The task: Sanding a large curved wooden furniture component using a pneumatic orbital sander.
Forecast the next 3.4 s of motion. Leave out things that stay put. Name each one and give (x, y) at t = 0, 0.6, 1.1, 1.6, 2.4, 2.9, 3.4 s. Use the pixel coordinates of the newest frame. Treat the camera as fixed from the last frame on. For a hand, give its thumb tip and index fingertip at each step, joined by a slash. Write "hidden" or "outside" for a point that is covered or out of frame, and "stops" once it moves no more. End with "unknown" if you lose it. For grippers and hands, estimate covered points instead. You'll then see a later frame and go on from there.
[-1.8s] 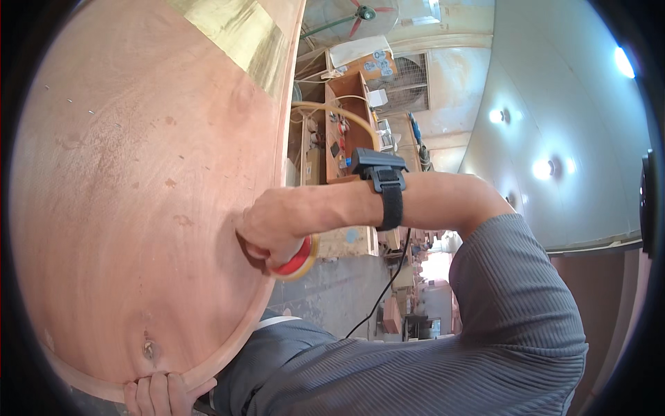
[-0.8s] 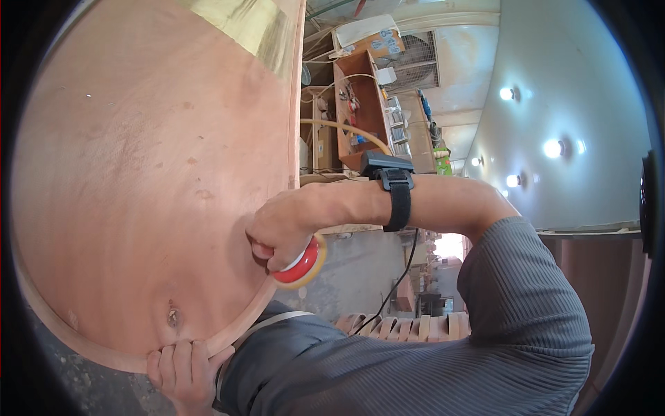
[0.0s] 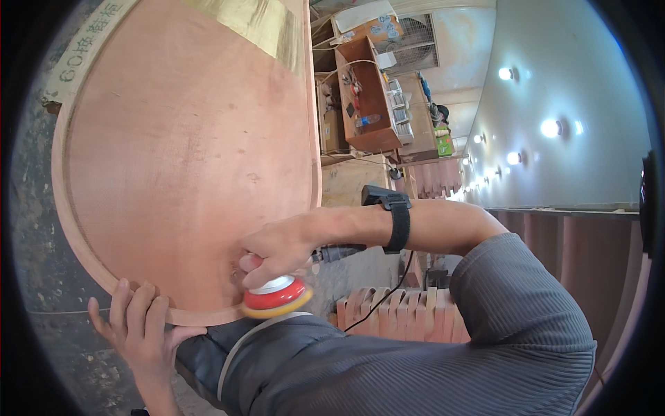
red and silver pneumatic orbital sander: (273, 291) (191, 298) (161, 290) (102, 219) (93, 118) (96, 92) (92, 165)
right hand: (258, 285)/(266, 273) (174, 276)/(199, 280) (135, 257)/(161, 270) (102, 184)/(113, 217) (113, 84)/(104, 114) (123, 64)/(109, 88) (109, 121)/(101, 148)

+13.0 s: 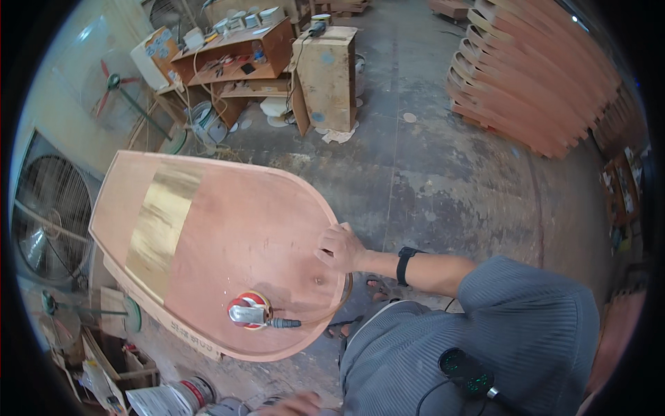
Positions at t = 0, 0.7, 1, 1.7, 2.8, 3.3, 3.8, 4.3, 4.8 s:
red and silver pneumatic orbital sander: (249, 312) (249, 312) (249, 312) (246, 314) (358, 177) (426, 214) (394, 192) (365, 167) (321, 137)
right hand: (319, 253)/(327, 251) (261, 311)/(258, 289) (294, 282)/(295, 268) (254, 319)/(247, 290) (358, 185)/(348, 160) (423, 218)/(420, 200) (393, 199)/(390, 179) (365, 173)/(354, 158) (319, 145)/(305, 136)

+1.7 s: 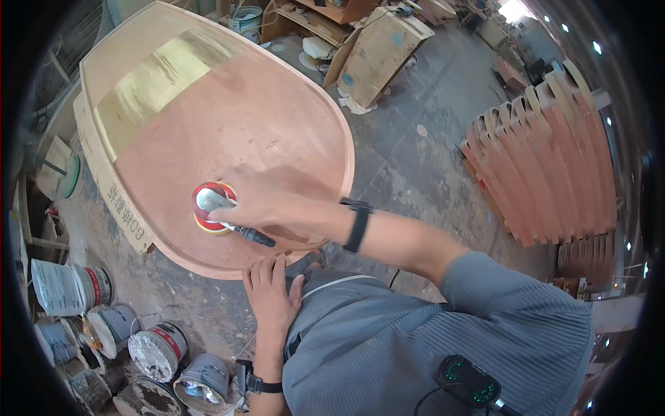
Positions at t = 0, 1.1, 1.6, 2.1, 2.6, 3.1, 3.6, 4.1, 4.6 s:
red and silver pneumatic orbital sander: (214, 205) (411, 133) (428, 205) (411, 171) (394, 136) (374, 87) (311, 70) (327, 84) (339, 95)
left hand: (293, 280)/(280, 258) (355, 207)/(342, 176) (332, 131)/(309, 104) (315, 103)/(286, 89) (301, 85)/(268, 79) (331, 105)/(299, 99) (359, 148)/(334, 133) (355, 169)/(347, 153) (357, 180)/(348, 171)
right hand: (220, 215)/(226, 180) (404, 139)/(405, 115) (423, 207)/(426, 191) (406, 176)/(410, 158) (390, 141)/(387, 124) (368, 93)/(359, 77) (305, 73)/(293, 74) (319, 94)/(311, 96) (338, 105)/(326, 107)

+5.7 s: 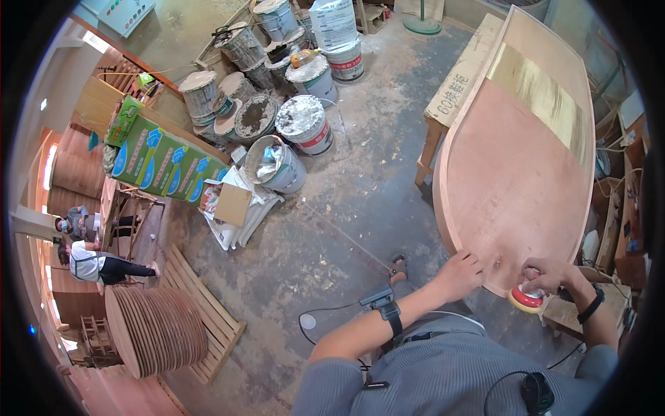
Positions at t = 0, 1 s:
red and silver pneumatic orbital sander: (528, 292) (456, 208)
left hand: (477, 283)/(476, 278) (423, 218)/(425, 167)
right hand: (526, 291)/(528, 278) (460, 192)/(460, 204)

